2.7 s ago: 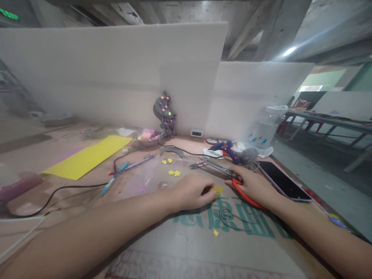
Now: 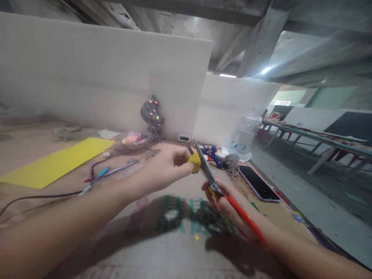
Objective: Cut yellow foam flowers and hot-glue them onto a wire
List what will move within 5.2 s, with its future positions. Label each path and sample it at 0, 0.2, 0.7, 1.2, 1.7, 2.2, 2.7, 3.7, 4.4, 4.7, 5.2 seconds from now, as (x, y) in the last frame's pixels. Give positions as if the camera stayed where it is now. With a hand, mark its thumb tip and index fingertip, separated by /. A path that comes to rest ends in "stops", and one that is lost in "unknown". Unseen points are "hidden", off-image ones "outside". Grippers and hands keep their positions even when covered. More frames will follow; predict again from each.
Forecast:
left hand: (196, 164)/(192, 171) (195, 163)/(192, 170) (197, 163)/(192, 170) (197, 161)/(195, 169) (195, 162)/(193, 169) (196, 161)/(194, 169) (195, 159)/(191, 167) (198, 159)/(192, 169) (200, 165)/(197, 174) (199, 162)/(195, 172) (194, 155)/(191, 164)

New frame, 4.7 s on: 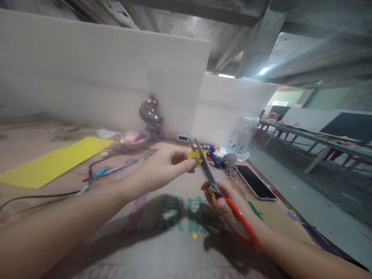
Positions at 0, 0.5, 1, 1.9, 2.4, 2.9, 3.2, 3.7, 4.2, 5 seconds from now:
yellow foam flower: (195, 157) (193, 155) (193, 152) (192, 151) (191, 151) (191, 151) (192, 151) (194, 152) (193, 152) (188, 147)
left hand: (197, 161)/(193, 171) (192, 155)/(189, 163) (192, 156)/(189, 160) (192, 152)/(189, 159) (191, 151)/(186, 159) (192, 151)/(187, 159) (193, 152)/(188, 161) (196, 157)/(192, 167) (194, 153)/(191, 163) (189, 147)/(186, 155)

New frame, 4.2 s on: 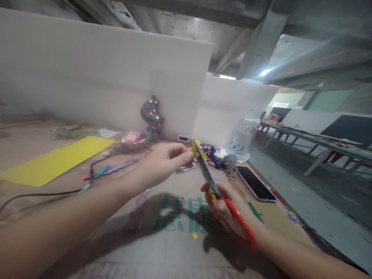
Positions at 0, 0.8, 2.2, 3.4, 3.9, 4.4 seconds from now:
red and yellow handled scissors: (215, 191) (213, 190) (200, 196) (197, 196) stops
yellow foam flower: (195, 153) (189, 148) hidden hidden hidden hidden
left hand: (195, 154)/(192, 164) (190, 148)/(187, 156) (173, 162)/(177, 160) (176, 173)/(177, 176) stops
right hand: (213, 201)/(203, 194) (210, 202)/(202, 194) (200, 210)/(197, 193) (213, 170)/(208, 167) (208, 168)/(203, 166) (238, 207)/(254, 219)

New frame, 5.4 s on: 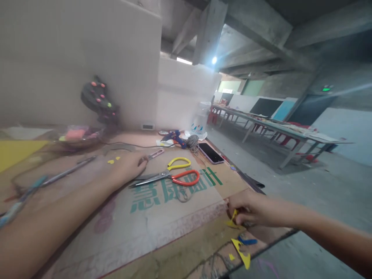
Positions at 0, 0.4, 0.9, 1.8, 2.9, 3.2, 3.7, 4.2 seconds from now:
red and yellow handled scissors: (169, 174) (169, 174) (169, 174) (169, 174) (164, 176) (176, 174) (184, 158) (184, 157)
left hand: (145, 162)/(147, 162) (145, 161)/(147, 162) (144, 162)/(148, 163) (145, 161)/(149, 162) (150, 158)/(149, 160) (148, 160)/(148, 162) (138, 155)/(142, 155) (86, 166)/(85, 165)
right hand: (232, 223)/(236, 228) (229, 206)/(221, 208) (163, 147)/(162, 145) (158, 134)/(158, 134) (161, 180)/(156, 177) (181, 172)/(176, 172) (179, 160)/(178, 161) (179, 160)/(178, 162)

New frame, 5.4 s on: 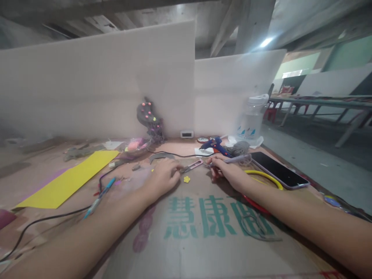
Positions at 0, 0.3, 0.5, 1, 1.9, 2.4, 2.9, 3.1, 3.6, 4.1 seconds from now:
yellow foam flower: (187, 179) (187, 179) (187, 179) (191, 183) (201, 192) stops
purple pen: (230, 160) (227, 166) (226, 165) (227, 158) (206, 171) (212, 173) (214, 171) (214, 172) (215, 170) (213, 168)
left hand: (177, 172)/(182, 170) (182, 173)/(185, 171) (188, 180)/(190, 177) (196, 188)/(192, 187) (198, 192)/(190, 193) (200, 199)/(197, 194) (200, 198)/(198, 193) (200, 198)/(198, 193) (200, 197)/(199, 192) (200, 194)/(198, 190)
right hand: (211, 160)/(208, 164) (209, 163)/(207, 167) (209, 163)/(206, 166) (210, 161)/(209, 165) (217, 151)/(209, 162) (219, 153)/(220, 169) (221, 152)/(222, 167) (221, 152)/(222, 167) (219, 147)/(219, 167) (208, 154)/(206, 170)

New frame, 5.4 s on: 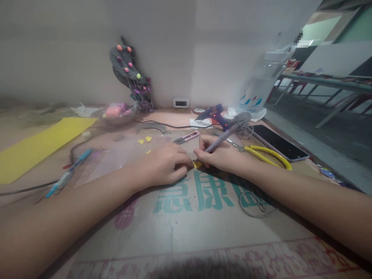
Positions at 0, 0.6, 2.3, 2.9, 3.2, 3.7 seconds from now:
yellow foam flower: (197, 164) (195, 164) (159, 151) (160, 152) hidden hidden
purple pen: (220, 141) (218, 140) (220, 141) (220, 142) (219, 143) (227, 138)
left hand: (185, 166)/(193, 170) (184, 167)/(192, 170) (156, 144)/(158, 151) (157, 153)/(157, 152) (166, 148)/(166, 149) (190, 166)/(191, 167)
right hand: (194, 153)/(203, 155) (197, 154)/(205, 154) (197, 142)/(200, 147) (197, 143)/(199, 148) (197, 142)/(199, 147) (199, 140)/(201, 145)

